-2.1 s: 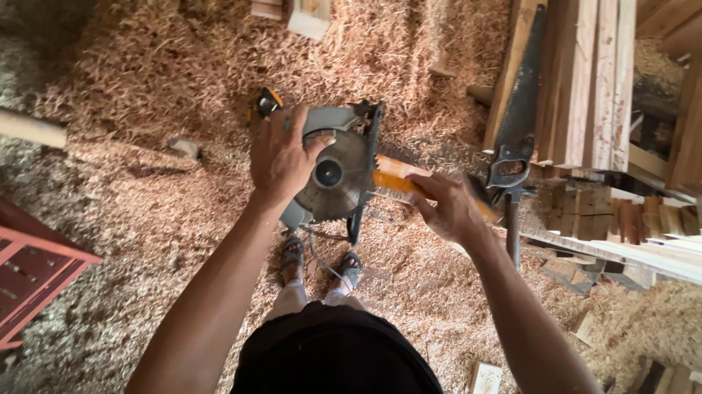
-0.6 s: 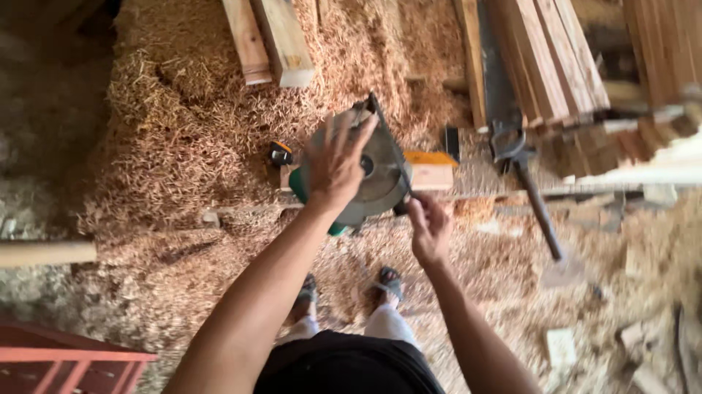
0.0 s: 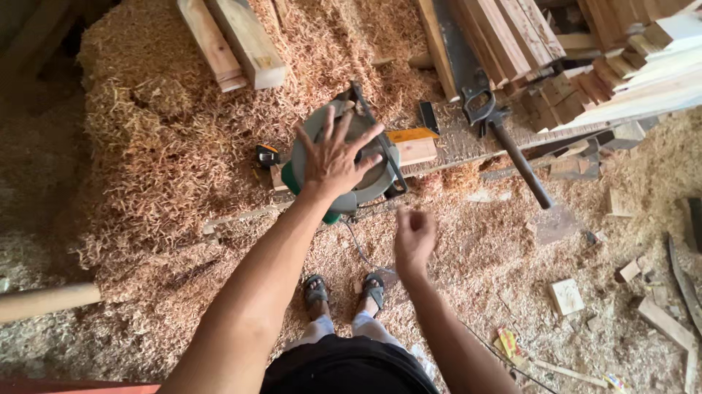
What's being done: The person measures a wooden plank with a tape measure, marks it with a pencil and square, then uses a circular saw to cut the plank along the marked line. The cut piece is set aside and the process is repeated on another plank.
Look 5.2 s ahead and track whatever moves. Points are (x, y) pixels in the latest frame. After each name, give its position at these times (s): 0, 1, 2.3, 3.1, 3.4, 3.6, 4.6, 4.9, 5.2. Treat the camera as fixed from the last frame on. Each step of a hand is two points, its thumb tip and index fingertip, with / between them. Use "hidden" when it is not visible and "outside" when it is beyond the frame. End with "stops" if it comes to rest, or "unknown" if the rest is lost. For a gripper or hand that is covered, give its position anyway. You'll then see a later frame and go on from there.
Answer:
yellow try square with black handle: (410, 134) (410, 134) (410, 134) (410, 134) (410, 134) (410, 134) (414, 139) (361, 123) (357, 76)
left hand: (382, 160)/(378, 124) (376, 146)/(369, 111) (375, 142)/(370, 113) (377, 137)/(374, 107) (327, 132)/(309, 98) (314, 135)/(284, 104) (300, 145)/(279, 122) (302, 144)/(281, 125) (302, 151)/(282, 137)
right hand: (401, 207)/(405, 215) (359, 210)/(360, 223) (376, 210)/(361, 221) (408, 201)/(400, 209) (394, 167)/(400, 164) (397, 167)/(394, 167) (354, 148)/(347, 139) (364, 128)/(355, 118) (336, 42)/(340, 45)

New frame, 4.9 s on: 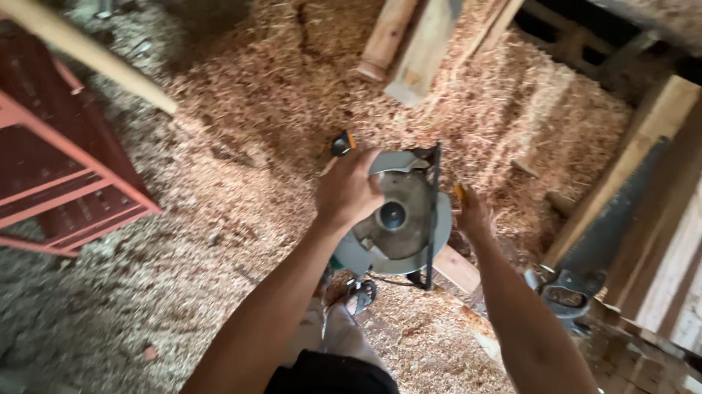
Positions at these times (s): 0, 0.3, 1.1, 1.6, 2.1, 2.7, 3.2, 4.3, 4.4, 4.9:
green and grey circular saw: (389, 216) (388, 219) (396, 211) (420, 212) (427, 211) (436, 219) (435, 218) (441, 354) (439, 340) (440, 312)
yellow try square with black handle: (458, 197) (498, 161) (424, 135) stops
short wooden plank: (452, 266) (452, 266) (452, 266) (452, 266) (452, 266) (452, 266) (452, 266) (389, 216) (388, 217) (365, 201)
left hand: (376, 174)/(377, 144) (373, 178)/(371, 151) (382, 173)/(371, 147) (415, 174)/(408, 141) (416, 174)/(408, 145) (439, 180)/(421, 145) (432, 189)/(418, 155) (412, 252)/(435, 229) (411, 253)/(435, 229) (394, 226)/(410, 211)
right hand: (456, 203)/(458, 188) (512, 117)/(513, 123) (509, 160)/(495, 171) (384, 241)/(407, 231) (382, 259)/(408, 236) (379, 269)/(406, 253) (364, 246)/(392, 234) (447, 367)/(427, 345) (443, 348)/(425, 330) (434, 298)/(426, 292)

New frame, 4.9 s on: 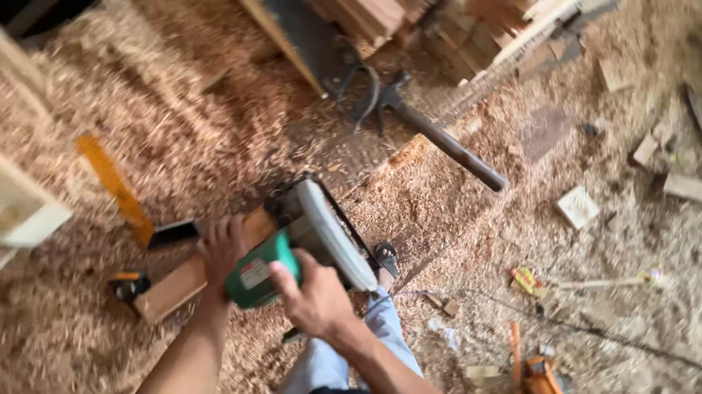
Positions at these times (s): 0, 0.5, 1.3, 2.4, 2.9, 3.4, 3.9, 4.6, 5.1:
short wooden plank: (208, 266) (190, 275) stops
left hand: (253, 235)/(239, 215) (246, 235)/(234, 218) (245, 236)/(233, 219) (242, 235)/(232, 219) (239, 233)/(232, 219) (242, 235)/(232, 218) stops
right hand: (272, 262)/(291, 249) (256, 258)/(277, 252) (260, 256)/(275, 259) (260, 260)/(274, 268) (263, 260)/(277, 267) stops

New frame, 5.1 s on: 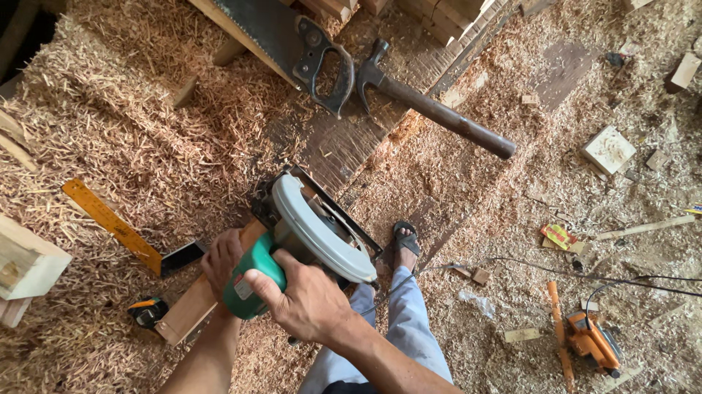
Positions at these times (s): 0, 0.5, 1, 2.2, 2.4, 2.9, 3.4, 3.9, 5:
green and grey circular saw: (302, 240) (299, 237) (295, 233) (284, 225) (282, 223) (277, 217) (270, 212) (264, 210) (259, 203)
short wooden plank: (207, 290) (207, 290) (206, 291) (199, 300) stops
left hand: (250, 245)/(235, 228) (254, 247)/(235, 229) (252, 246)/(238, 230) (265, 257)/(242, 238) (220, 251)/(239, 238) (214, 246)/(241, 234) (228, 248)/(245, 235) (270, 255)/(254, 235) (275, 252)/(249, 228)
right hand: (249, 274)/(272, 274) (244, 271)/(268, 273) (239, 266)/(266, 271) (222, 247)/(247, 261) (219, 244)/(244, 261) (210, 235)/(239, 252) (205, 229)/(235, 241) (201, 226)/(233, 233) (192, 219)/(226, 230)

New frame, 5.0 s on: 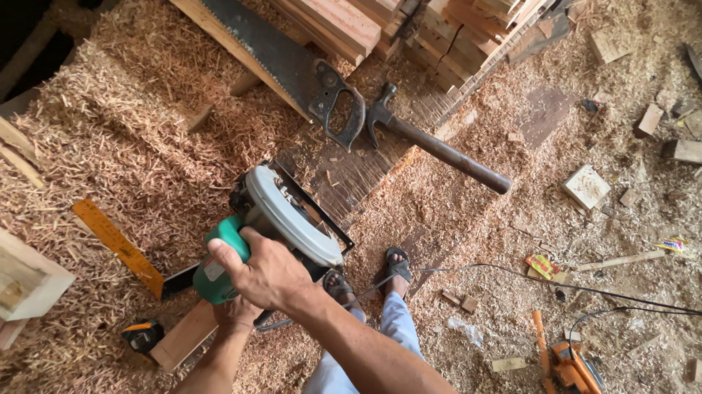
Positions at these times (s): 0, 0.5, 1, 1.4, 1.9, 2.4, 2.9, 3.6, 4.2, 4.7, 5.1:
green and grey circular saw: (272, 230) (270, 229) (270, 229) (267, 232) (263, 233) (267, 224) (343, 282) (353, 270) (356, 260) (361, 245) (367, 247)
short wooden plank: (196, 324) (198, 323) (201, 319) (205, 318) (221, 303) (240, 282) (255, 263) (221, 268) (250, 279) (239, 269) (242, 262)
left hand: (274, 276)/(250, 251) (273, 280)/(248, 255) (266, 278)/(240, 256) (272, 278)/(254, 260) (284, 265)/(266, 246) (289, 256)/(259, 228) (295, 253)/(260, 228) (223, 252)/(193, 269) (216, 275)/(225, 309) (210, 270)/(209, 301) (262, 246)/(234, 221)
right hand: (211, 245)/(237, 255) (208, 242)/(235, 252) (239, 270)/(241, 242) (244, 270)/(242, 233) (254, 260)/(254, 242) (265, 244)/(261, 222) (339, 303)/(332, 272) (349, 292)/(338, 259) (358, 279)/(345, 248) (371, 266)/(357, 238) (376, 271)/(364, 240)

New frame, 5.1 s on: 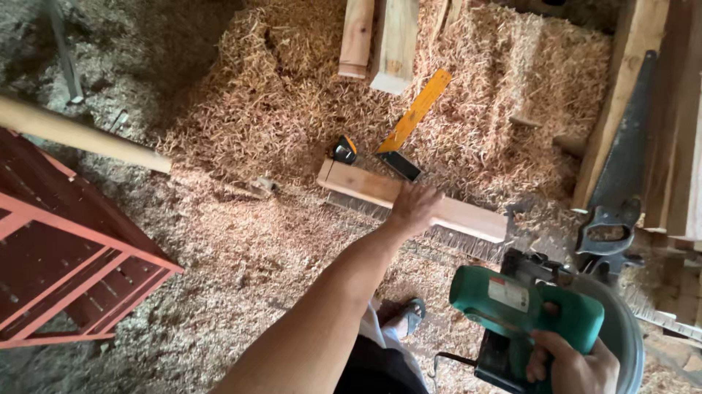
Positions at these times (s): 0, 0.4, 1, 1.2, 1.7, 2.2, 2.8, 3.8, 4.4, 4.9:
green and grey circular saw: (548, 321) (552, 319) (531, 332) (526, 334) (496, 292) (498, 285) stops
short wooden plank: (411, 201) (417, 193) (404, 199) (399, 205) (386, 205) (361, 199) stops
left hand: (434, 213)/(446, 183) (440, 202)/(442, 184) (430, 209)/(443, 196) (424, 229)/(435, 198) (397, 229)/(404, 191) (391, 202)/(396, 190) stops
right hand: (537, 338)/(545, 314) (542, 336)/(550, 311) (525, 343)/(531, 323) (510, 335)/(517, 321) (494, 278)/(470, 279) (492, 257)/(468, 259) (485, 260)/(456, 265) stops

